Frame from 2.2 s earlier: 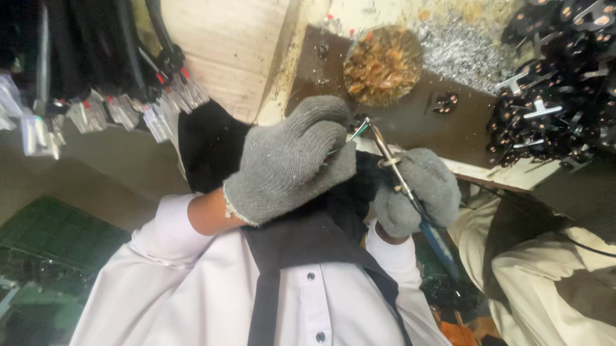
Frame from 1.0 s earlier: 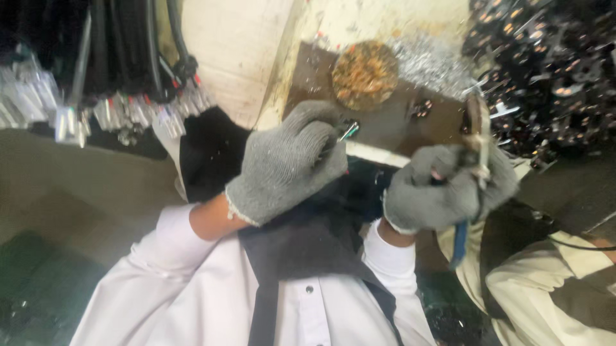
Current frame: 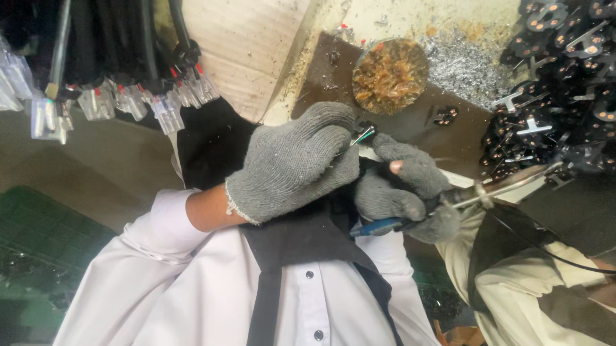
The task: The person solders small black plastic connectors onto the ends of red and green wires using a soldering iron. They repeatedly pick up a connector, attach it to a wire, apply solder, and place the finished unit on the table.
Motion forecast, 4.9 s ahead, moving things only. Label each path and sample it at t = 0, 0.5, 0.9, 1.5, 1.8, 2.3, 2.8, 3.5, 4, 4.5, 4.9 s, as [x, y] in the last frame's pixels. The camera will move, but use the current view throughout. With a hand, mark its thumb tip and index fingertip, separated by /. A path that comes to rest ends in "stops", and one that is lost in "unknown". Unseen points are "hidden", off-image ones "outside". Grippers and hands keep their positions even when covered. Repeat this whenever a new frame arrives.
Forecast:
blue-handled soldering iron: [447, 206] [419, 168] [433, 197] [424, 182] [442, 186] [412, 181] [397, 157] [400, 159] [415, 176] [387, 207] [398, 208]
black cable with red and green wires: [356, 139] [353, 141] [357, 140] [363, 151] [363, 166] [347, 141] [357, 119] [342, 130] stops
small round black connector: [366, 132] [367, 131] [367, 131] [368, 149] hidden hidden hidden [349, 129] stops
left hand: [357, 159]/[346, 140] [359, 153]/[342, 142] [359, 148]/[348, 133] [359, 187]/[351, 176] [360, 172]/[355, 156] [339, 142]/[333, 134] [349, 132]/[342, 125] [344, 147]/[332, 131] [342, 145]/[329, 137] [345, 151]/[331, 140] [344, 150]/[330, 143]
right hand: [440, 198]/[397, 164] [391, 185]/[416, 150] [390, 186]/[422, 188] [363, 174]/[418, 165] [421, 163]/[441, 160] [378, 151]/[391, 144] [345, 135]/[360, 130] [364, 130]/[372, 128] [419, 163]/[418, 145] [378, 208]/[383, 182] [379, 190]/[384, 183]

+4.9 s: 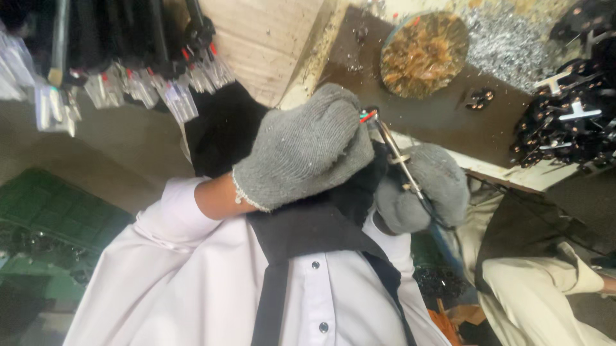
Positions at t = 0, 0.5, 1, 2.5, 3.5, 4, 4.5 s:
blue-handled soldering iron: [420, 195] [417, 190] [443, 190] [428, 187] [475, 149] [593, 136] [488, 129]
black cable with red and green wires: [364, 117] [366, 116] [369, 115] [367, 116] [336, 103] [346, 101] [345, 99]
small round black connector: [371, 113] [372, 111] [375, 112] [372, 111] [343, 102] [355, 101] [352, 100]
small round black connector: [479, 98] [479, 98] [479, 98] [479, 98] [463, 110] [403, 106] [403, 106]
left hand: [366, 134]/[352, 126] [368, 134]/[356, 123] [370, 133]/[355, 126] [372, 130]/[356, 124] [335, 104]/[315, 111] [345, 112]/[332, 105] [345, 112]/[334, 104]
right hand: [400, 177]/[405, 168] [405, 172]/[410, 156] [428, 181]/[431, 155] [397, 158]/[400, 146] [430, 115]/[461, 115] [534, 106]/[560, 102] [449, 119]/[462, 119]

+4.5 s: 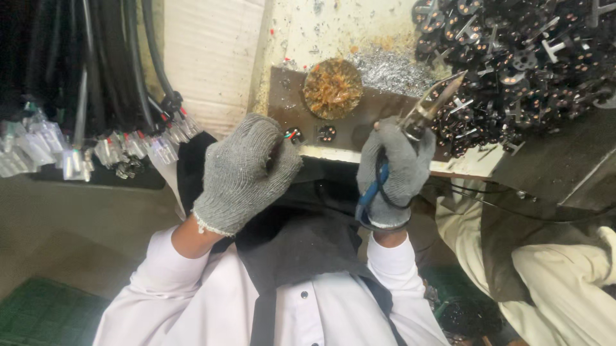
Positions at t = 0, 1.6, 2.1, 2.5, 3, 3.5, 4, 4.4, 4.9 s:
blue-handled soldering iron: [406, 135] [388, 129] [415, 191] [397, 162] [484, 174] [462, 167] [389, 156] [392, 157] [384, 163]
black cable with red and green wires: hidden hidden hidden outside [292, 179] [319, 157] [334, 160] [334, 163] [321, 199]
small round black connector: hidden [373, 103] [390, 102] stops
right hand: [378, 135]/[383, 132] [362, 126]/[369, 114] [390, 162]/[395, 148] [373, 150]/[375, 140] [399, 181]/[410, 154] [405, 171]/[449, 154] [349, 162]/[384, 133] [352, 160]/[390, 132] [348, 163]/[383, 140]

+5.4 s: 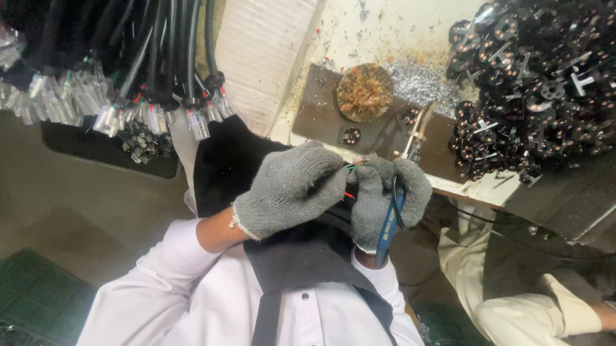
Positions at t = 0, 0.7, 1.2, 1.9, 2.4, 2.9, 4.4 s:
blue-handled soldering iron: [401, 178] [412, 173] [404, 208] [390, 207] [396, 204] [399, 206] [475, 220]
black cable with red and green wires: [346, 173] [330, 145] [333, 151] [332, 149] [332, 150] [335, 150] [334, 145]
left hand: [346, 176]/[340, 163] [333, 149]/[326, 137] [334, 161]/[325, 149] [335, 157]/[325, 146] stops
right hand: [374, 167]/[412, 164] [398, 172]/[410, 158] [391, 198]/[393, 184] [381, 192]/[382, 180] [386, 203]/[388, 181] [390, 197]/[390, 185] [460, 197]/[456, 178]

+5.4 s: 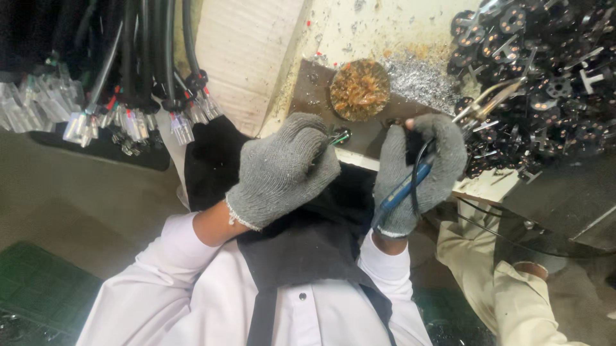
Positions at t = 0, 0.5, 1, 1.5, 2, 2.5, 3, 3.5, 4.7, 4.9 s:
blue-handled soldering iron: [438, 144] [418, 157] [417, 159] [520, 224] [384, 182] [407, 178] [420, 187] [415, 160] [379, 161] [369, 156]
black cable with red and green wires: [332, 141] [332, 142] [322, 141] [329, 142] [333, 152] [352, 179] [345, 174] [333, 143] [329, 140] [340, 137]
small round black connector: [341, 136] [342, 135] [329, 136] [340, 132] [341, 139] [357, 161] [349, 161] [336, 153] hidden hidden
small round black connector: [394, 124] [363, 143] [366, 142] [414, 122] stops
left hand: [333, 150]/[323, 142] [334, 154]/[323, 144] [320, 149]/[310, 142] [330, 158]/[321, 136] [334, 183]/[331, 165] [347, 196]/[342, 182] [343, 192]/[338, 176] [332, 152]/[323, 141] [329, 144]/[323, 136] [329, 150]/[329, 141]
right hand: [393, 131]/[435, 125] [363, 148]/[414, 141] [361, 146]/[409, 139] [464, 170]/[479, 172] [347, 187]/[368, 177] [357, 184]/[407, 173] [376, 174]/[424, 175] [392, 157]/[425, 159] [343, 152]/[351, 141] [330, 150]/[345, 142]

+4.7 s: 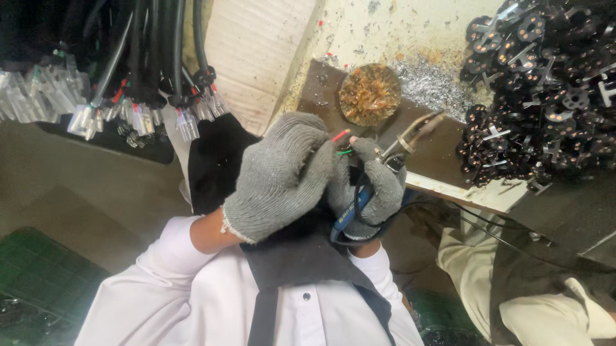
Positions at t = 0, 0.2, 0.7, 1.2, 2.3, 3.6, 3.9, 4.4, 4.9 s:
blue-handled soldering iron: [385, 165] [376, 161] [390, 173] [414, 192] [395, 213] [400, 212] [386, 212] [392, 207] [386, 207]
left hand: [335, 147]/[329, 138] [336, 153]/[336, 144] [341, 154]/[329, 149] [343, 156]/[328, 152] [345, 157]/[328, 154] [346, 163]/[329, 157] [347, 165]/[329, 158] [347, 163]/[332, 154] [345, 159]/[332, 153]
right hand: [349, 155]/[358, 144] [336, 152]/[352, 145] [362, 158]/[369, 147] [409, 176]/[404, 165] [377, 194]/[382, 184] [388, 203]/[388, 185] [376, 197]/[383, 188] [381, 199]/[384, 180] [376, 196]/[385, 180]

